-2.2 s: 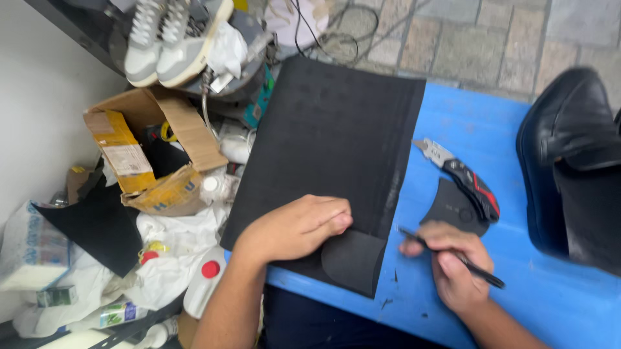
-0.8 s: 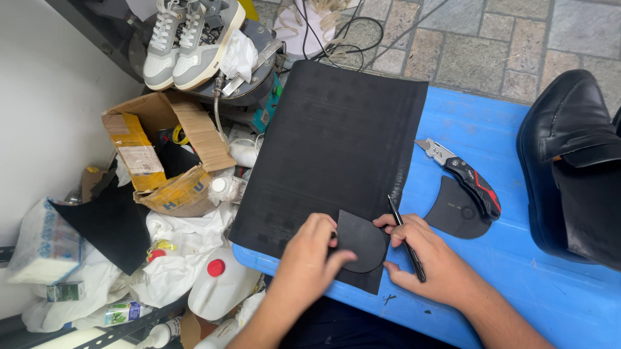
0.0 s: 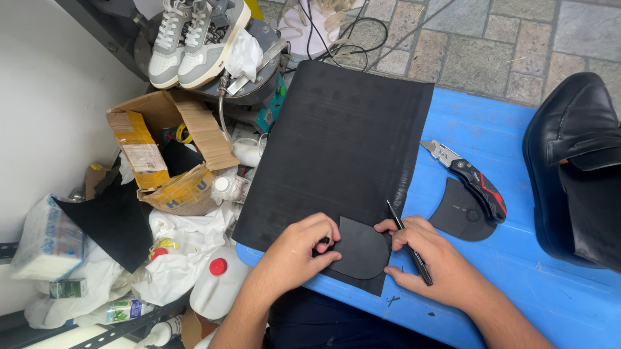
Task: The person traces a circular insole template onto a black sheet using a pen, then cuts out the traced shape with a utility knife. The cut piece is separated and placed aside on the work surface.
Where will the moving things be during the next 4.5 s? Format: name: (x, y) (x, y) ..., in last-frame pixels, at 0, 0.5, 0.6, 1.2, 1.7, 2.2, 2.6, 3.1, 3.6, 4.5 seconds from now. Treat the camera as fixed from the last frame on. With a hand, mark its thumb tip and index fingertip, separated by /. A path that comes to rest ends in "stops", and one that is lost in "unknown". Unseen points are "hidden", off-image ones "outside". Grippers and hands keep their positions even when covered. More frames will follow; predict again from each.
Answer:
black marker pen: (409, 242) (420, 233) (411, 220) (380, 215) (380, 216) (408, 232) (418, 249) (415, 272) (379, 293) (351, 277)
black pen cap with metal clip: (325, 241) (347, 271) (348, 272) (348, 270) hidden hidden hidden (348, 252) (355, 233) (353, 207)
left hand: (341, 258)/(333, 245) (350, 266)/(349, 257) (352, 268)/(350, 256) (358, 265)/(354, 255) (354, 262)/(357, 244) (352, 258)/(357, 241) (352, 262)/(357, 239) (354, 267)/(355, 242) (349, 275)/(345, 242) (347, 244)/(344, 194)
right hand: (389, 274)/(396, 251) (412, 240)/(390, 224) (401, 226)/(384, 213) (369, 223)/(364, 213) (368, 225)/(366, 215) (394, 239)/(392, 229) (401, 252)/(402, 245) (398, 275)/(397, 268) (363, 296)/(366, 287) (337, 282)/(341, 275)

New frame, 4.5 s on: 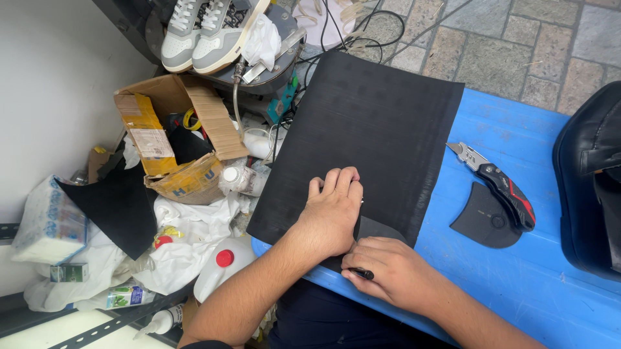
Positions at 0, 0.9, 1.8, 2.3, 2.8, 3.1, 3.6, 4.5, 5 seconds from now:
dark grey rounded heel template: (376, 238) (376, 238) (376, 238) (376, 238) (376, 238) (376, 238) (366, 245) (344, 180) (377, 245)
black marker pen: (358, 271) (428, 240) (370, 280) (384, 283) (431, 284) (435, 262) (468, 231) (464, 244) (480, 239)
black pen cap with metal clip: (362, 202) (342, 237) (365, 226) (365, 226) (364, 224) (361, 222) (357, 237) (327, 179) (362, 233)
left hand: (353, 238)/(353, 189) (360, 262)/(332, 243) (356, 259)/(367, 232) (358, 268)/(370, 233) (359, 265)/(364, 233) (356, 264)/(355, 234) (347, 276)/(346, 242) (338, 213)/(323, 187) (356, 275)/(353, 239)
right hand: (343, 276)/(347, 270) (402, 251)/(401, 245) (349, 284)/(350, 275) (363, 288)/(365, 282) (405, 286)/(407, 279) (411, 266)/(412, 260) (438, 230)/(437, 223) (434, 239)/(432, 227) (446, 236)/(441, 226)

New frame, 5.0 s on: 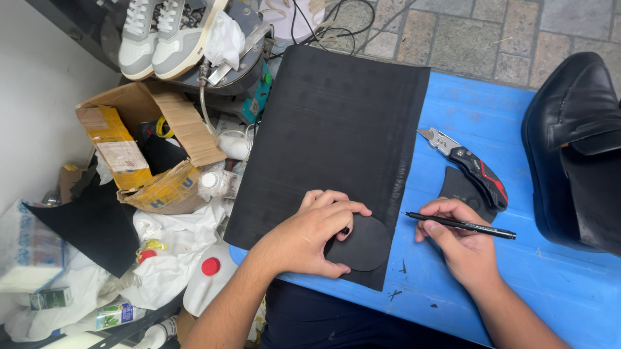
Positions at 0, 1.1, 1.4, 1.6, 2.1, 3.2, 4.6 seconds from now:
dark grey rounded heel template: (360, 242) (363, 241) (363, 241) (363, 241) (363, 241) (344, 225) (334, 199)
black marker pen: (461, 225) (460, 244) (454, 243) (456, 240) (462, 235) (428, 246) (458, 240)
black pen cap with metal clip: (344, 231) (409, 158) (411, 159) (409, 157) (343, 219) (317, 215) (316, 194)
left hand: (343, 273)/(336, 238) (365, 125)/(412, 156) (363, 127)/(414, 160) (363, 126)/(415, 158) (347, 277)/(356, 209) (324, 255)/(314, 224) (325, 232)/(309, 202)
right hand: (428, 225)/(423, 215) (421, 231)/(423, 221) (415, 230)/(418, 219) (417, 227)/(420, 217) (428, 226)/(425, 213) (395, 246)/(395, 236) (420, 231)/(419, 222)

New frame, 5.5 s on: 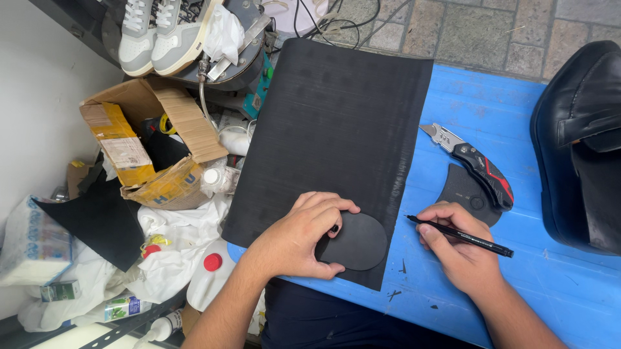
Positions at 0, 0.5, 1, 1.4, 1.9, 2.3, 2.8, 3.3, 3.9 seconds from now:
dark grey rounded heel template: (356, 241) (358, 245) (358, 246) (366, 249) stops
black marker pen: (460, 236) (457, 235) (454, 234) (446, 227) (370, 203) (369, 207) (380, 212) (393, 219) (369, 211)
black pen cap with metal clip: (335, 229) (336, 232) (336, 233) (345, 273) hidden hidden hidden hidden hidden
left hand: (339, 270)/(328, 240) (340, 274)/(327, 241) (341, 276)/(329, 242) (360, 269)/(343, 263) (354, 272)/(356, 263) (357, 267)/(357, 257) (354, 262)/(356, 254) (359, 264)/(354, 258) (357, 264)/(355, 260)
right hand: (423, 228)/(421, 219) (421, 229)/(418, 219) (420, 230)/(419, 218) (413, 227)/(403, 213) (360, 215)/(356, 203) (357, 220)/(355, 207) (369, 226)/(367, 213) (380, 231)/(380, 220) (361, 221)/(356, 209)

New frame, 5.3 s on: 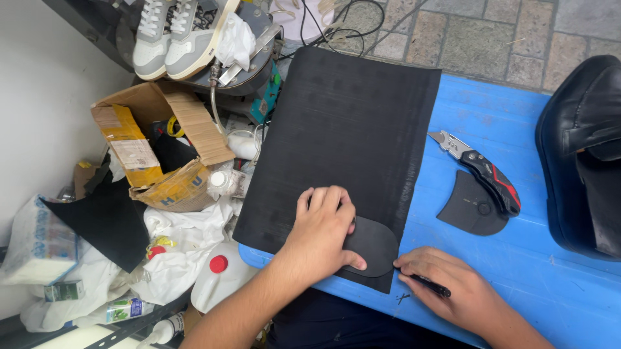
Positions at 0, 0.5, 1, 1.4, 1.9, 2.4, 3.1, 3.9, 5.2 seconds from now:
dark grey rounded heel template: (369, 247) (369, 247) (369, 247) (369, 247) (369, 247) (328, 180) (377, 178) (385, 175) (379, 172)
black marker pen: (424, 280) (358, 292) (358, 284) (386, 298) (468, 249) (481, 231) (496, 228) (504, 218) (385, 211)
black pen cap with metal clip: (353, 222) (346, 205) (349, 205) (347, 205) (353, 234) (296, 173) (364, 163) (362, 167) (365, 158)
left hand: (364, 271)/(347, 232) (361, 258)/(332, 200) (360, 252)/(334, 200) (367, 269)/(331, 202) (357, 280)/(343, 241) (322, 215)/(294, 185) (361, 208)/(355, 170) (363, 213)/(353, 173) (370, 197)/(357, 168)
right hand: (401, 283)/(404, 270) (357, 289)/(342, 278) (351, 288)/(348, 280) (386, 296)/(368, 288) (429, 247)/(439, 236) (447, 225)/(447, 214) (471, 206)/(464, 192) (478, 194)/(469, 179) (365, 218)/(364, 207)

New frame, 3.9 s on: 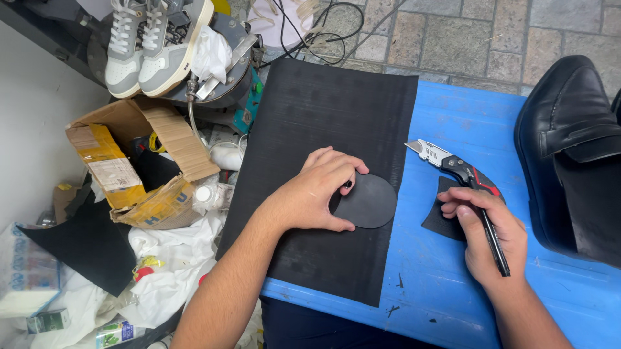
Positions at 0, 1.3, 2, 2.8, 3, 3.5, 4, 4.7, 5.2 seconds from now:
black marker pen: (489, 230) (374, 228) (379, 228) (442, 202) (425, 207) (382, 237) (477, 249) outside outside
black pen cap with metal clip: (347, 184) (351, 173) (350, 172) (356, 181) (366, 192) (331, 233) (426, 242) (587, 211) outside
left hand: (351, 231)/(337, 192) (357, 213)/(342, 186) (358, 215)/(340, 186) (362, 206)/(349, 189) (373, 210)/(361, 199) (339, 242)/(335, 232) (410, 256)/(409, 230) (289, 182)/(285, 172) (288, 173)/(287, 162)
right hand: (463, 207)/(454, 192) (352, 237)/(350, 225) (360, 239)/(357, 226) (415, 206)/(414, 192) (400, 209)/(397, 196) (363, 245)/(363, 229) (467, 253)/(458, 245) outside outside

